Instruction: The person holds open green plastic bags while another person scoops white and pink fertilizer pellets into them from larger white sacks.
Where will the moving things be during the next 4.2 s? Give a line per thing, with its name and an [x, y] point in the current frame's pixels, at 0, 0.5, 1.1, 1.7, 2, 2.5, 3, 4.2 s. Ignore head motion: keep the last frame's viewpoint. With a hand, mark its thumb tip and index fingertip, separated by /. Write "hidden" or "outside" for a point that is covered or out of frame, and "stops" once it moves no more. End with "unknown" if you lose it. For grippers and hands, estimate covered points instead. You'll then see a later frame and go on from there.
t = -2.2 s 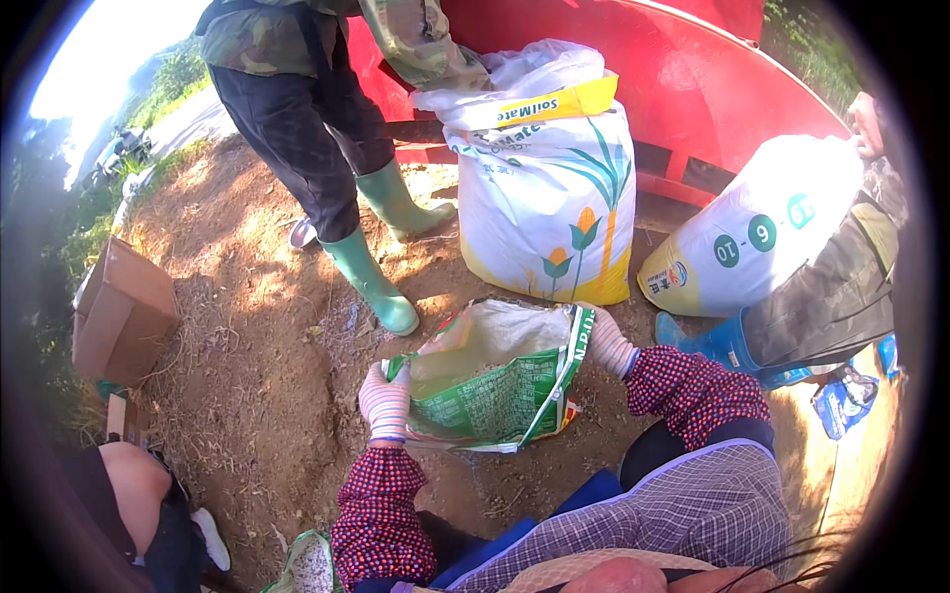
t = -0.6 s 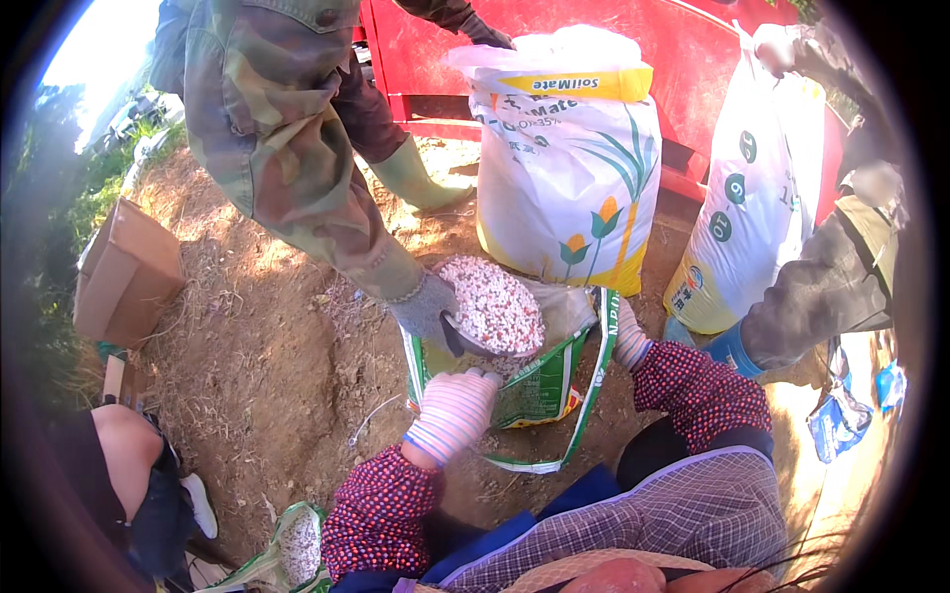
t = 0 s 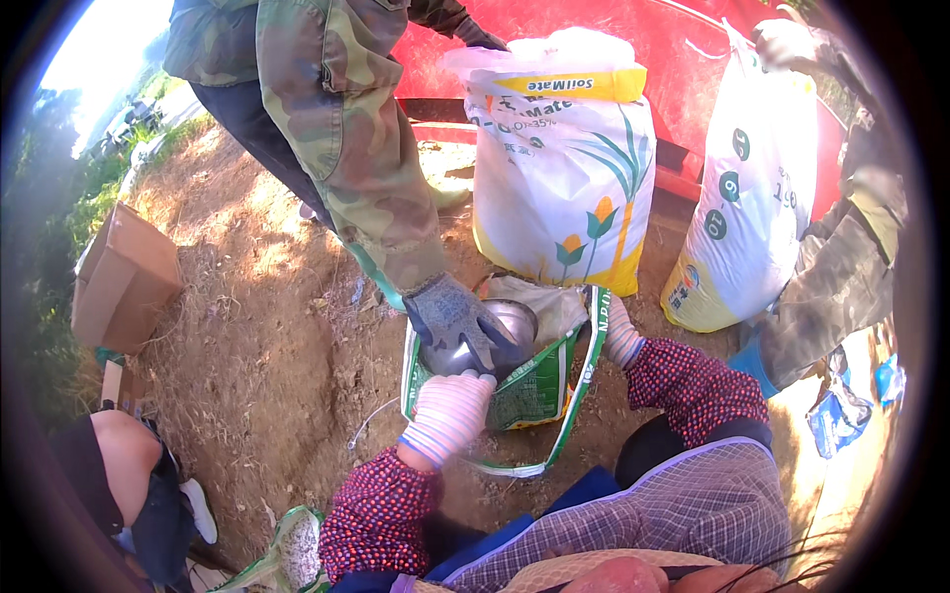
green plastic bag with strap: [527, 371] [508, 370] [501, 371] [495, 365] [493, 370] [495, 362] stops
left hand: [483, 403]/[481, 395] [451, 356]/[419, 308] [443, 367]/[420, 322] [398, 347]/[395, 344] [420, 350]/[409, 352] [395, 343]/[393, 346] [406, 341]/[401, 343] [430, 351]/[420, 342]
right hand: [588, 290]/[578, 291] [558, 337]/[553, 309] [560, 338]/[554, 311] [598, 303]/[589, 287] [587, 305]/[578, 291] [612, 295]/[606, 275] [605, 292]/[596, 281] [592, 293]/[582, 283]

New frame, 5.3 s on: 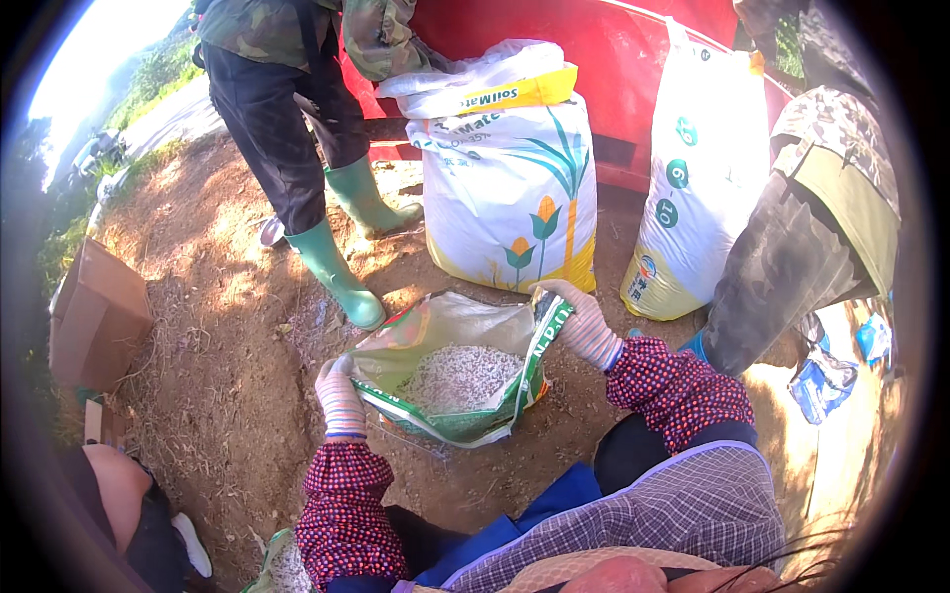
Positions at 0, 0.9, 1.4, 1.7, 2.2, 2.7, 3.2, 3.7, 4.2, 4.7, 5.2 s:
green plastic bag with strap: [457, 371] [457, 370] [454, 379] [489, 375] [482, 386] [460, 370] [452, 375] [455, 375] [454, 377] stops
left hand: [345, 357]/[351, 355] [356, 358]/[373, 351] [348, 356]/[362, 356] [348, 356]/[363, 358] [345, 359]/[361, 361] [351, 357]/[363, 357] [342, 361]/[361, 361] [353, 359]/[366, 360] [354, 361]/[367, 366] [387, 375]/[378, 373] [364, 367]/[373, 369]
right hand: [543, 302]/[534, 289] [557, 267]/[548, 271] [570, 265]/[552, 272] [576, 265]/[562, 269] [572, 267]/[558, 270] [557, 267]/[549, 268] [549, 261]/[544, 270] [533, 300]/[526, 308] [565, 316]/[550, 318] [496, 322]/[496, 272] [539, 305]/[530, 300]

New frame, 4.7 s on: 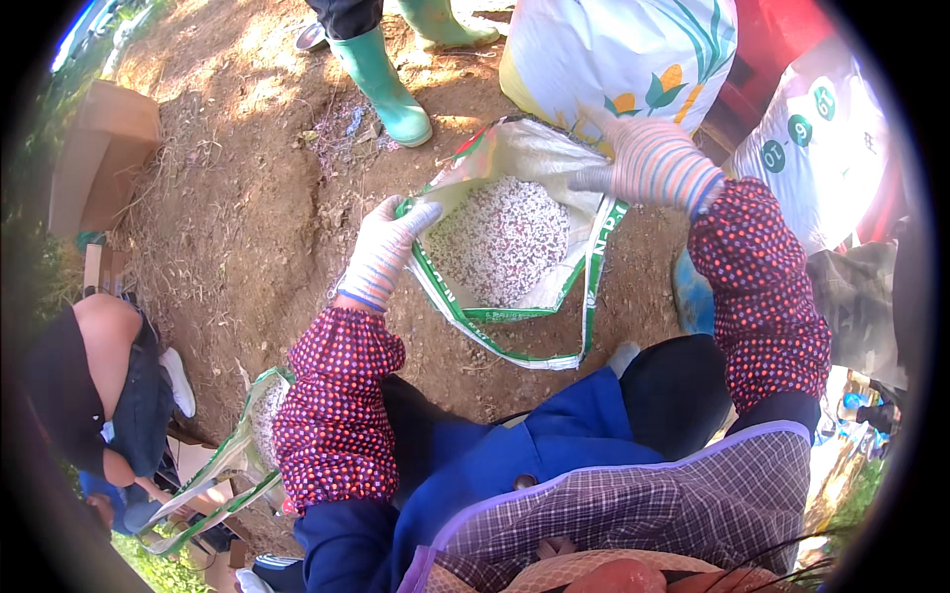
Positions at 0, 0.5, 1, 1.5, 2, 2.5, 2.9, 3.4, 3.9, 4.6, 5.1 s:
green plastic bag with strap: [508, 234] [509, 231] [542, 251] [518, 230] [517, 228] [518, 226] [515, 228] [518, 229] [519, 229] [536, 240] [520, 231]
left hand: [435, 205]/[420, 200] [407, 189]/[415, 194] [412, 189]/[422, 194] [409, 192]/[415, 195] stops
right hand: [593, 181]/[603, 124] [636, 181]/[625, 171] [636, 179]/[625, 168] [625, 178]/[616, 168] [628, 180]/[618, 169] [617, 191]/[616, 175] stops

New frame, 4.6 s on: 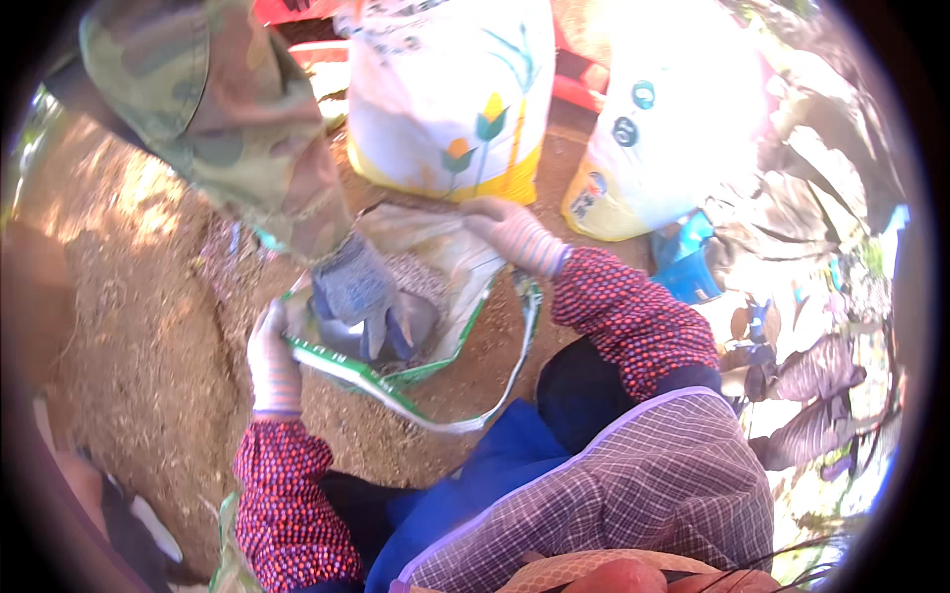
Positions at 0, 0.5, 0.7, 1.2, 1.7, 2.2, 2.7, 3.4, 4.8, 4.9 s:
green plastic bag with strap: [408, 304] [390, 301] [389, 303] [388, 302] [391, 301] [390, 304] [391, 304] [390, 324] [387, 302] [387, 303]
right hand: [471, 221]/[467, 211] [473, 223]/[467, 212] [471, 224]/[465, 211] [463, 230]/[457, 219] [457, 240]/[452, 222] [453, 241]/[448, 229] [462, 232]/[455, 223] [465, 223]/[453, 219] [453, 221]/[448, 215] [453, 221]/[448, 216]

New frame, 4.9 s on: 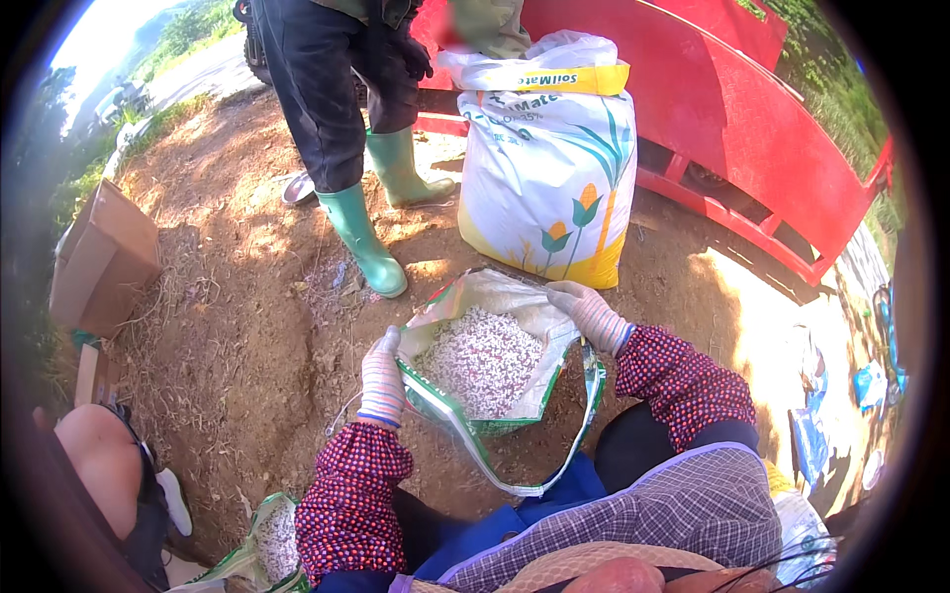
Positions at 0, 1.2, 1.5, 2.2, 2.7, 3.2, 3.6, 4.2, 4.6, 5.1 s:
right hand: [551, 295]/[546, 290] [548, 296]/[542, 291] [551, 295]/[545, 290] [560, 292]/[552, 284] [554, 290]/[547, 282] [553, 294]/[547, 287] [551, 295]/[545, 287] [550, 296]/[545, 288] [551, 297]/[546, 290] [570, 295]/[565, 280]

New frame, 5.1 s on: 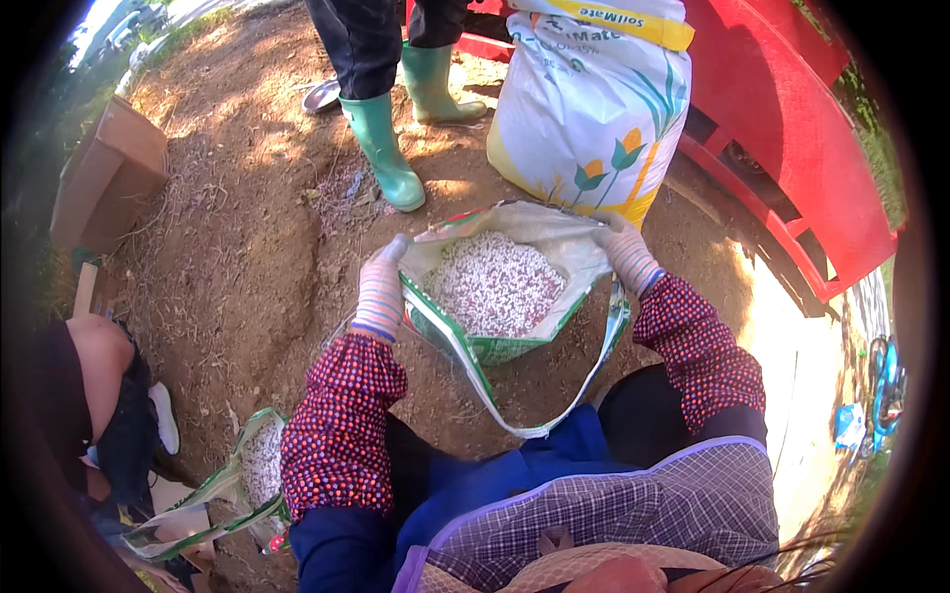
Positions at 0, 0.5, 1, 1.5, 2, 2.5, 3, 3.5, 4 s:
green plastic bag with strap: [499, 283] [506, 283] [511, 312] [504, 317] [512, 275] [512, 279] [520, 282] [513, 280] [509, 286]
left hand: [404, 236]/[417, 242] [398, 219]/[412, 223] [404, 231]/[415, 234] [412, 235]/[420, 240] [430, 271]/[409, 256] [421, 259]/[424, 257] [412, 253]/[427, 255] [423, 240]/[428, 242] [432, 265]/[418, 257]
right hand: [591, 235]/[587, 219] [625, 224]/[621, 202] [615, 221]/[610, 206] [611, 222]/[604, 210] [600, 222]/[596, 207] [596, 228]/[591, 215] [599, 238]/[597, 221] [603, 236]/[596, 212] [602, 233]/[596, 211]

